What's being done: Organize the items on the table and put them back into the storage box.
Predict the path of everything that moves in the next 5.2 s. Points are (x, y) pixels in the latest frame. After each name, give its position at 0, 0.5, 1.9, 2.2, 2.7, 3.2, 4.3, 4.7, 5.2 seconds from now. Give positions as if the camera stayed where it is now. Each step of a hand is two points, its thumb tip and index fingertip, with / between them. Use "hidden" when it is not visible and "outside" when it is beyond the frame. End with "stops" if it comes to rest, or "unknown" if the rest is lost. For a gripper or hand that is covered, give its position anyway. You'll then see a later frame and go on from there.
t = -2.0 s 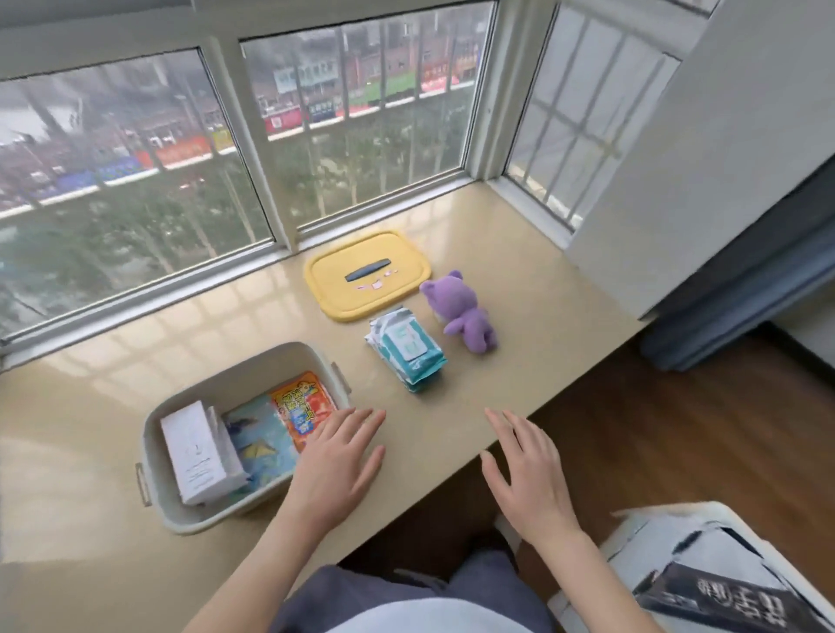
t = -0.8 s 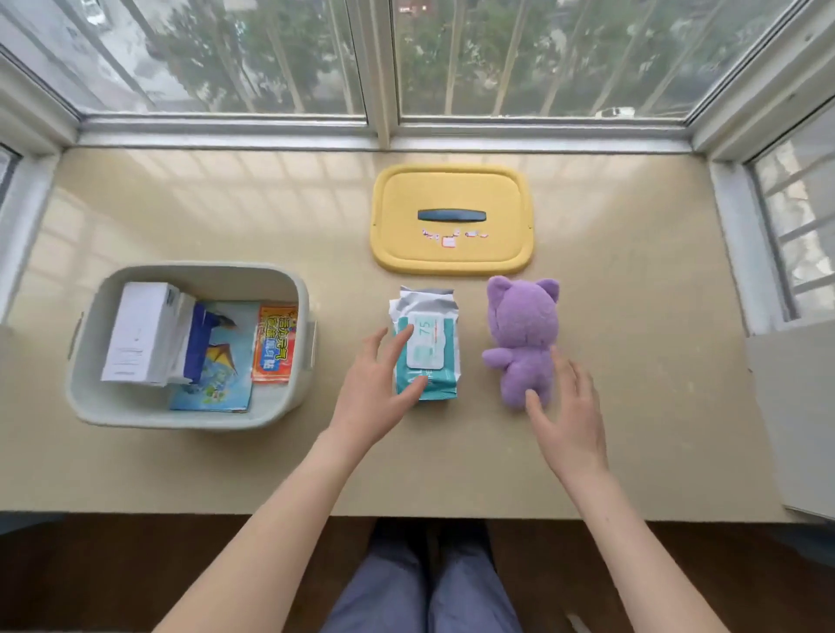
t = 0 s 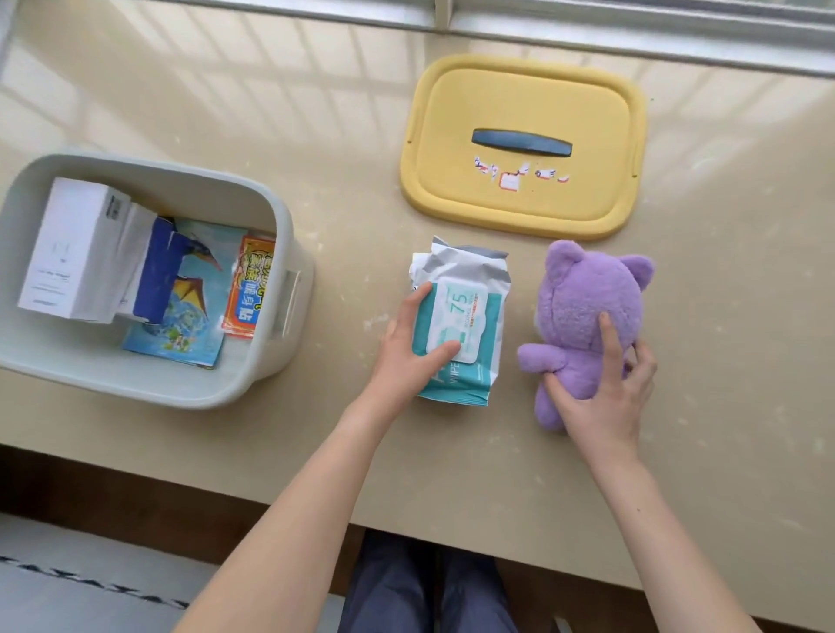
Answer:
teal wet wipes pack: (459, 325) (468, 325) outside outside outside (150, 280) (203, 288) (198, 286) (212, 287)
purple plush toy: (586, 329) (574, 327) (343, 504) (193, 515) (186, 432) (281, 281) (303, 259) (301, 260) (309, 261)
left hand: (458, 342)/(431, 284) (474, 346)/(452, 285) outside outside outside (112, 290)/(108, 221) (181, 304)/(173, 246) (195, 297)/(185, 248) (234, 314)/(246, 291)
right hand: (543, 375)/(601, 319) (534, 375)/(588, 318) outside/(349, 526) outside/(149, 544) (61, 529)/(136, 445) (201, 322)/(277, 256) (228, 308)/(283, 245) (229, 312)/(272, 244) (235, 313)/(284, 250)

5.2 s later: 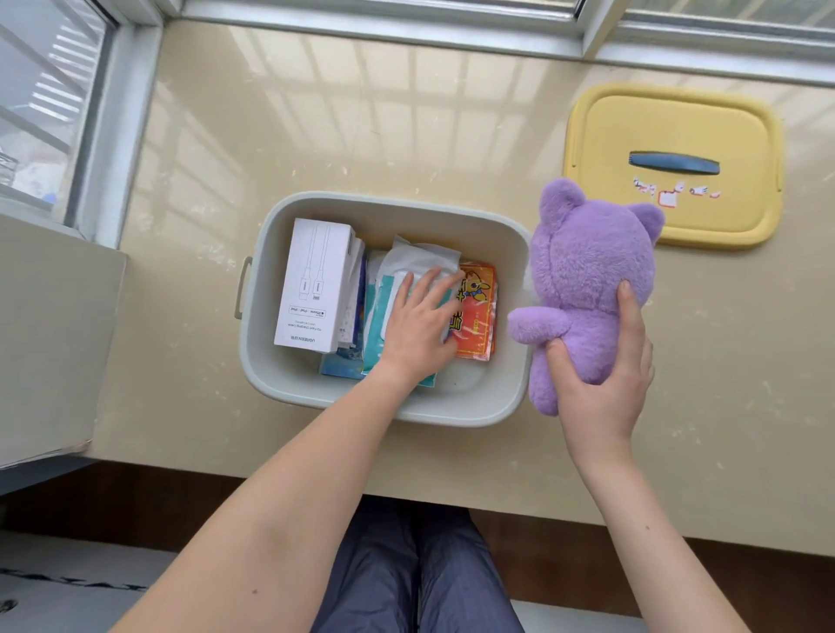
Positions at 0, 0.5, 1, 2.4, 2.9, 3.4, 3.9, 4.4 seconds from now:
purple plush toy: (590, 290) (590, 292) (587, 292) (450, 299) (460, 306) (466, 307) stops
left hand: (449, 336)/(455, 314) (435, 313)/(409, 256) (399, 311)/(389, 274) (289, 311)/(274, 265) stops
right hand: (555, 342)/(626, 286) (556, 341)/(627, 287) (555, 339)/(623, 280) (419, 330)/(476, 288) (442, 331)/(469, 274) (463, 339)/(487, 295) (448, 307)/(470, 274) (456, 327)/(482, 281)

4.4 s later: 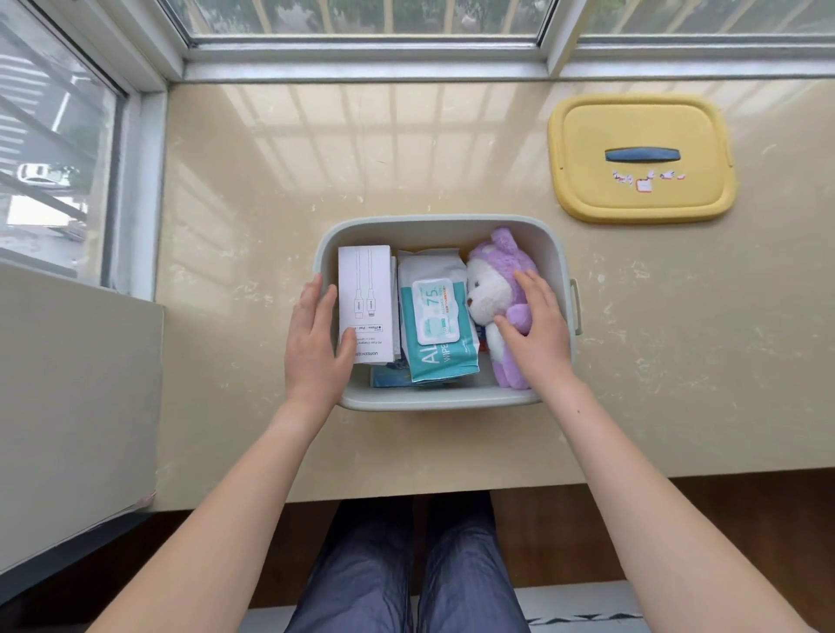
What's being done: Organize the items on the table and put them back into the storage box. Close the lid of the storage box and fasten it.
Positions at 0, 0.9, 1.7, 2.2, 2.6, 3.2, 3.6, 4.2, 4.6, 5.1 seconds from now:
yellow lid with blue handle: (642, 158) (642, 158) (642, 158) (642, 158) (642, 158) (642, 159) (660, 167) outside (806, 333) (545, 415)
left hand: (346, 329)/(330, 289) (342, 350)/(318, 306) (496, 420)/(479, 362) (795, 298)/(748, 258) (685, 221)/(684, 187) (586, 192)/(565, 159) (602, 207)/(576, 172) (804, 210)/(766, 133) (693, 406)/(629, 345) (427, 482)/(364, 418)
right hand: (500, 318)/(516, 274) (538, 340)/(550, 302) (664, 451)/(673, 408) outside (795, 212)/(788, 187) (696, 187)/(703, 159) (708, 204)/(722, 173) outside outside (666, 466)/(713, 405)

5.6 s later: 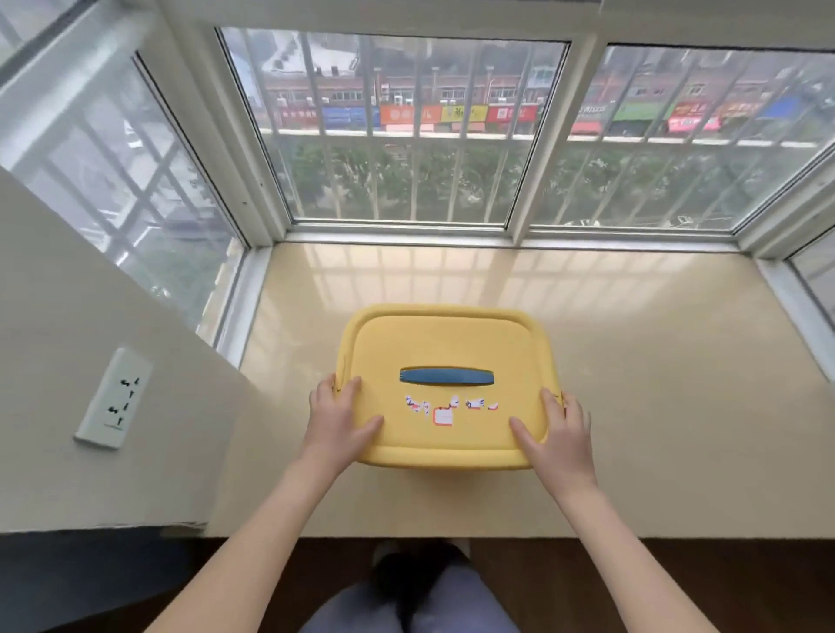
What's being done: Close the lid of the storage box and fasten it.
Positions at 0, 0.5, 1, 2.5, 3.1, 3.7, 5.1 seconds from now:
left hand: (380, 418)/(354, 380) (388, 414)/(364, 385) (389, 415)/(367, 384) (375, 407)/(352, 382) (355, 391)/(349, 378) (357, 387)/(351, 382) (451, 382)/(444, 354)
right hand: (515, 422)/(547, 395) (496, 411)/(518, 387) (499, 409)/(519, 382) (396, 397)/(397, 356) (384, 393)/(383, 358) (384, 393)/(385, 356) (505, 388)/(519, 360)

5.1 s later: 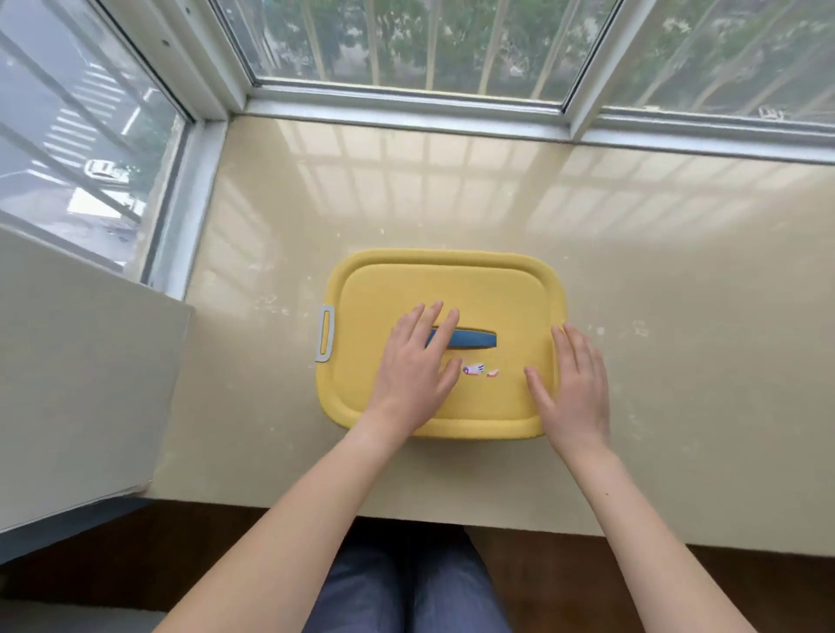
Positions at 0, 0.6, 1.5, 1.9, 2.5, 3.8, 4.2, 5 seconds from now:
yellow lid with blue handle: (444, 342) (440, 343) (442, 341) (441, 341) (440, 340) (447, 343) (446, 356) (424, 410)
grey plastic storage box: (444, 351) (444, 351) (444, 351) (444, 351) (444, 351) (448, 353) (447, 367) (425, 441)
left hand: (454, 358)/(449, 315) (534, 360)/(537, 320) (531, 354)/(538, 317) (531, 355)/(537, 315) (529, 357)/(537, 315) (369, 371)/(334, 313) (370, 382)/(338, 322) (269, 457)/(181, 358)
right hand: (531, 369)/(559, 331) (540, 369)/(579, 330) (551, 354)/(569, 335) (553, 347)/(563, 329) (543, 351)/(570, 333) (518, 383)/(546, 320) (520, 397)/(545, 333) (572, 470)/(607, 348)

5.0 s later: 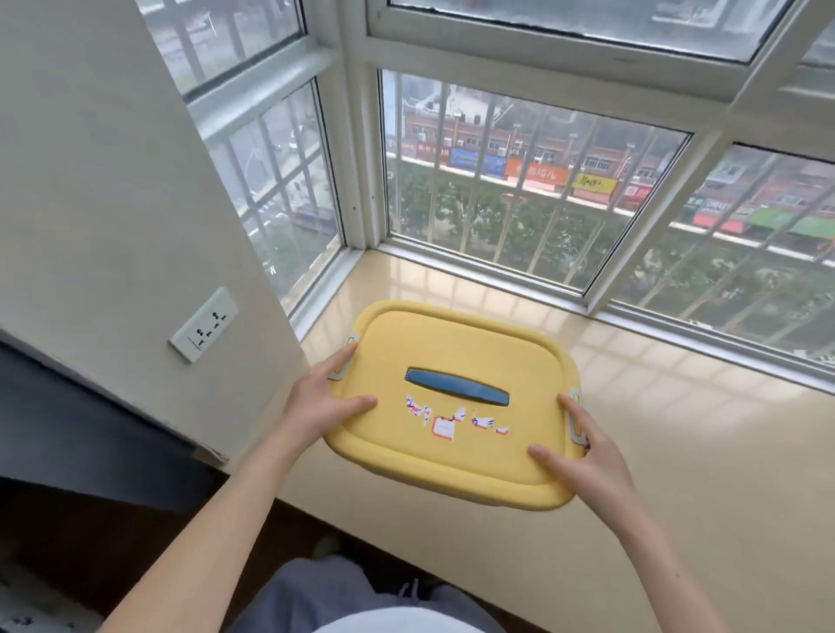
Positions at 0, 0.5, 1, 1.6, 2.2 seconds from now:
yellow lid with blue handle: (457, 397) (404, 279) (404, 257) (398, 263) (401, 254)
grey plastic storage box: (454, 411) (401, 295) (403, 266) (398, 270) (400, 261)
left hand: (375, 397)/(354, 340) (329, 279)/(314, 228) (353, 253)/(345, 221) (355, 265)/(347, 239) (359, 253)/(351, 229)
right hand: (527, 451)/(556, 394) (464, 326)/(499, 280) (443, 289)/(471, 262) (430, 287)/(450, 264) (433, 276)/(452, 254)

